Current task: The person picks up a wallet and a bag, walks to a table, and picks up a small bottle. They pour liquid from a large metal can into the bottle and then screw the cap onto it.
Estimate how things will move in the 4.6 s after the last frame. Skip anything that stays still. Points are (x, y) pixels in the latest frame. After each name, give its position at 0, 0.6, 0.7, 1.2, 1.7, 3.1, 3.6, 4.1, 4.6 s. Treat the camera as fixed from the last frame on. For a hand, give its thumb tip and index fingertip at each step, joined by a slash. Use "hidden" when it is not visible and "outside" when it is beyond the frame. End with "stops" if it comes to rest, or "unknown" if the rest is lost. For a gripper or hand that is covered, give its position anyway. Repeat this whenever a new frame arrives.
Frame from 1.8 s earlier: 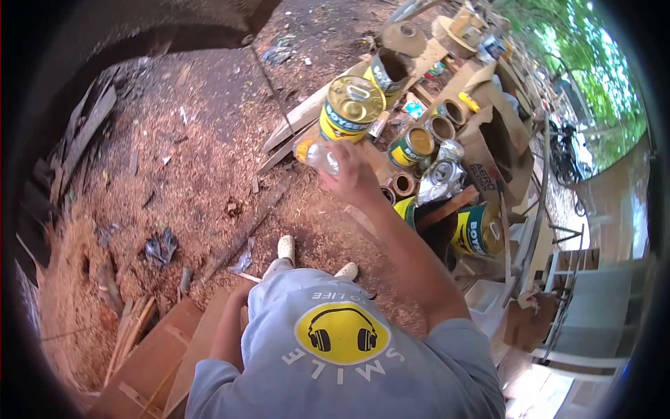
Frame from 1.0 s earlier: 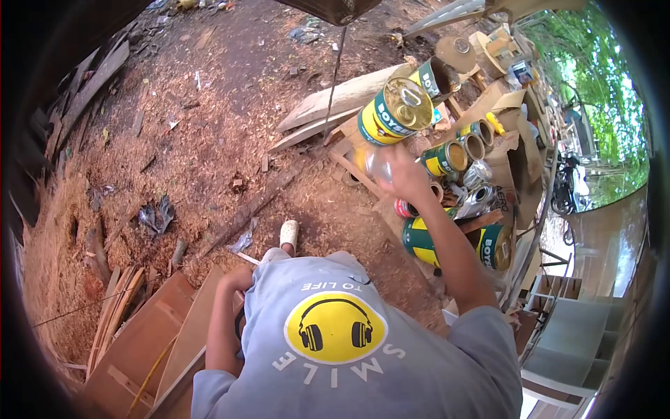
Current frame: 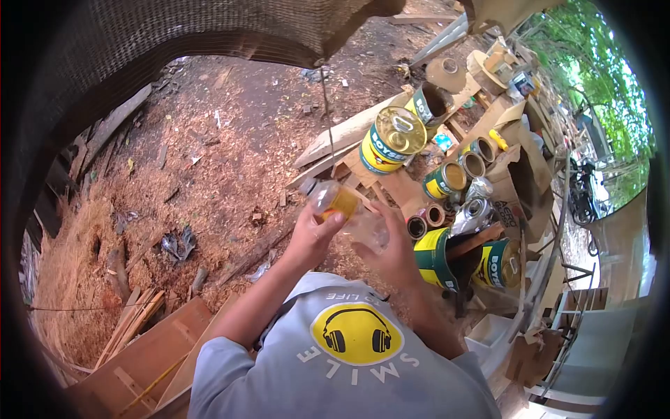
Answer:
small clear plastic bottle with yellow label: (345, 213) (406, 244) (411, 253) (515, 353) (489, 332) (470, 335) (471, 329) stops
left hand: (340, 216)/(339, 188) (403, 242)/(406, 227) (395, 255)/(390, 248) (315, 273)/(305, 268) (325, 250)/(317, 247) (326, 272)/(316, 270) (316, 275)/(314, 271) (311, 277)/(310, 270) (320, 273)/(309, 271)
right hand: (357, 247)/(376, 202) (415, 268)/(419, 247) (423, 274)/(437, 254) (515, 357)/(527, 355) (477, 334)/(486, 338) (475, 328)/(484, 329) (478, 332)/(489, 333) (474, 331)/(488, 333) (473, 328)/(483, 331)

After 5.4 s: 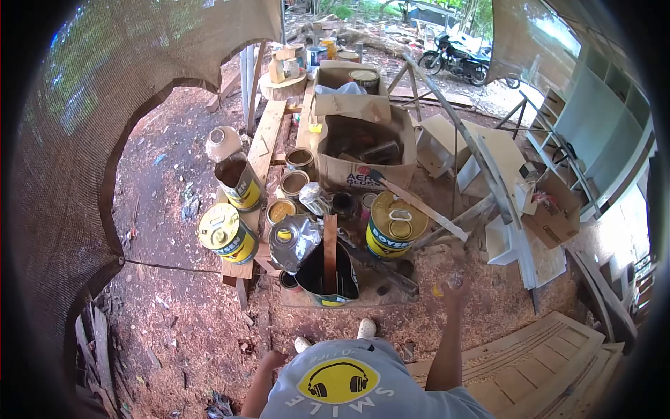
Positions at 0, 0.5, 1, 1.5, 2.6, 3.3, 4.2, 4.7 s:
small clear plastic bottle with yellow label: (448, 285) (442, 284) (445, 283) (443, 283) (249, 337) (252, 338) (334, 297) (339, 291)
large cut-open metal can with wooden stirring stick: (319, 264) (319, 264) (319, 264) (319, 264) (328, 264) (342, 251) (365, 182) (372, 184)
left hand: (287, 361)/(285, 356) (295, 358)/(295, 359) (292, 344)/(287, 346) (284, 370)/(281, 374) (233, 332)/(236, 318) (259, 332)/(254, 328) (349, 313)/(322, 290) (354, 306)/(326, 284)
right hand: (445, 283)/(463, 273) (441, 281)/(454, 276) (439, 281)/(460, 273) (438, 283)/(458, 274) (328, 249)/(326, 233) (334, 230)/(342, 217) (372, 179)/(388, 174) (386, 183)/(401, 171)

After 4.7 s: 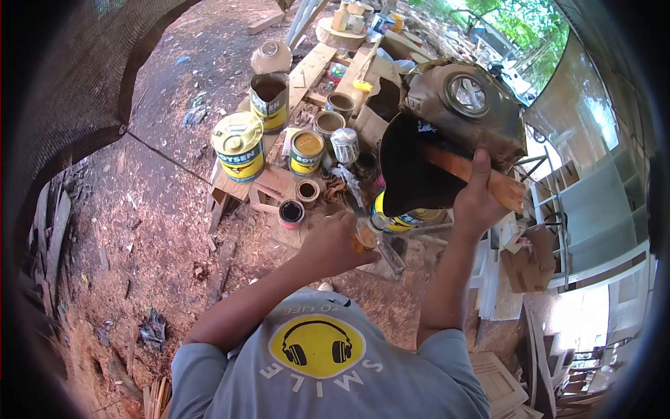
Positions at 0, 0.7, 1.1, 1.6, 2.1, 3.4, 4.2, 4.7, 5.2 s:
small clear plastic bottle with yellow label: (364, 237) (368, 236) (370, 235) (373, 236) (376, 238) (379, 239) (379, 235) (380, 231) (381, 228)
large cut-open metal can with wooden stirring stick: (442, 149) (444, 151) (447, 151) (451, 155) (452, 159) (455, 164) (454, 161) (454, 157) (456, 154)
left hand: (375, 257)/(352, 226) (378, 258)/(358, 224) (380, 258)/(363, 221) (382, 260)/(368, 224) (384, 261)/(369, 227) (389, 261)/(372, 229) (387, 259)/(375, 224) (387, 255)/(372, 223) (388, 253)/(371, 222)
right hand: (480, 149)/(490, 147) (485, 156)/(495, 153) (492, 158)/(499, 155) (496, 164)/(498, 159) (496, 167)/(497, 165) (501, 174)/(503, 170) (501, 171)/(502, 167) (495, 165)/(501, 163) (497, 164)/(502, 161)

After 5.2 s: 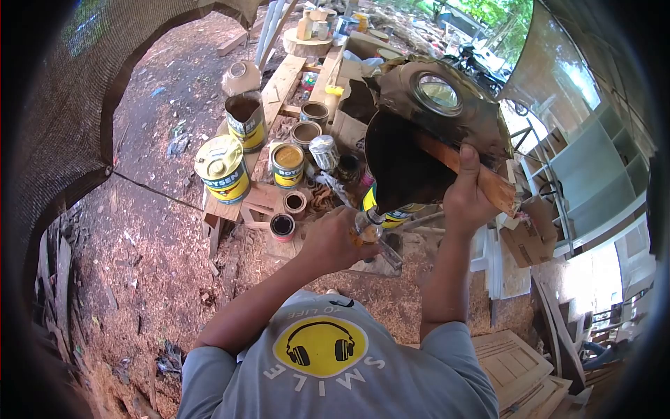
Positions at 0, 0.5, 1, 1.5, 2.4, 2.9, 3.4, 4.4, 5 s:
right hand: (463, 144)/(469, 141) (467, 147)/(472, 143) (468, 145)/(475, 141) (467, 146)/(476, 141) (471, 147)/(478, 143) (471, 147)/(480, 141) (472, 146)/(483, 139) (475, 147)/(486, 141) (480, 147)/(485, 140)

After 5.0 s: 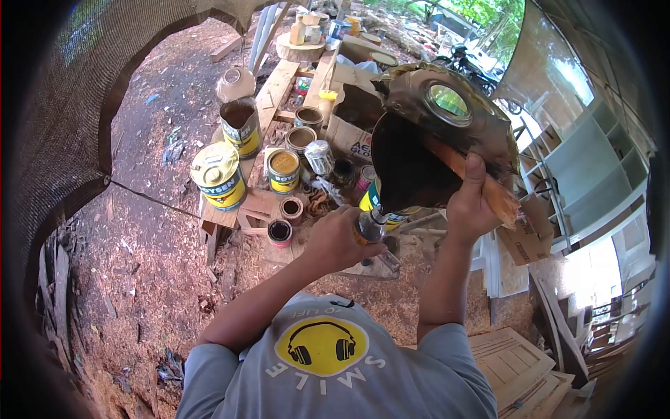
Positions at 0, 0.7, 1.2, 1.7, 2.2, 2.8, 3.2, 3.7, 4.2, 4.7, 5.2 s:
small clear plastic bottle with yellow label: (368, 227) (368, 225) (369, 225) (369, 225) (371, 226) (372, 226) (372, 226) (367, 229) (350, 235) (325, 236) (269, 230)
large cut-open metal can with wooden stirring stick: (435, 146) (436, 143) (439, 143) (442, 145) (446, 148) (448, 150) (450, 150) (452, 147) (445, 148) (430, 162) (368, 207)
right hand: (474, 151)/(479, 144) (473, 149)/(482, 142) (473, 150)/(484, 143) (475, 153)/(492, 142) (479, 156)/(491, 146) (480, 159)/(495, 147) (481, 158)/(496, 146) (487, 154)/(496, 154) (482, 154)/(498, 152) (471, 160)/(484, 161) (403, 191)/(414, 187)

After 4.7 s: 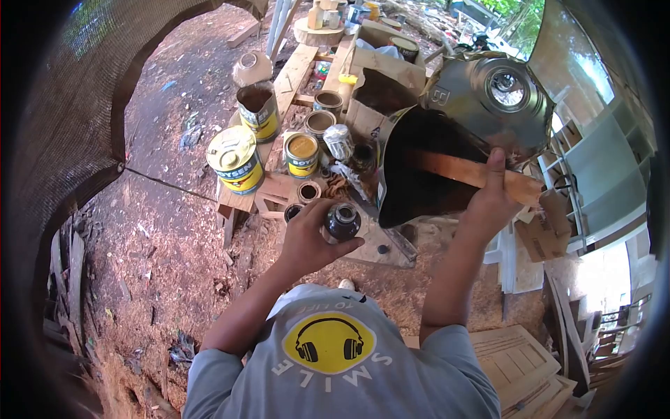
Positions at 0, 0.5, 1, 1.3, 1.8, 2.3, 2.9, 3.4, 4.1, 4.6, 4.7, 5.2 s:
small clear plastic bottle with yellow label: (341, 223) (283, 216) (272, 222) (281, 232) (306, 251) (331, 259) (375, 268) (399, 269) (420, 267) (419, 278) (420, 278) (431, 285)
large cut-open metal can with wooden stirring stick: (452, 150) (386, 194) (356, 198) stops
small black bottle cap: (382, 249) (382, 249) (382, 249) (382, 249) (384, 248) (395, 258) (394, 264) (420, 266) (442, 265) (439, 274) (441, 276) (456, 285)
left hand: (359, 242)/(341, 204) (307, 230)/(282, 206) (295, 233)/(272, 213) (305, 242)/(278, 218) (326, 264)/(304, 234) (347, 273)/(333, 241) (381, 284)/(380, 251) (401, 284)/(402, 254) (420, 283)/(428, 252) (419, 294)/(428, 262) (420, 292)/(429, 262) (426, 301)/(442, 270)
right hand: (495, 150)/(508, 152) (423, 179)/(434, 175) (381, 183)/(384, 183) (390, 204)/(394, 197) (379, 252)/(388, 244) (392, 261)/(399, 256) (404, 277)/(398, 256) (416, 280)/(428, 264) (442, 282)/(452, 265) (433, 286)/(445, 272) (430, 284)/(444, 278) (446, 280)/(455, 283)

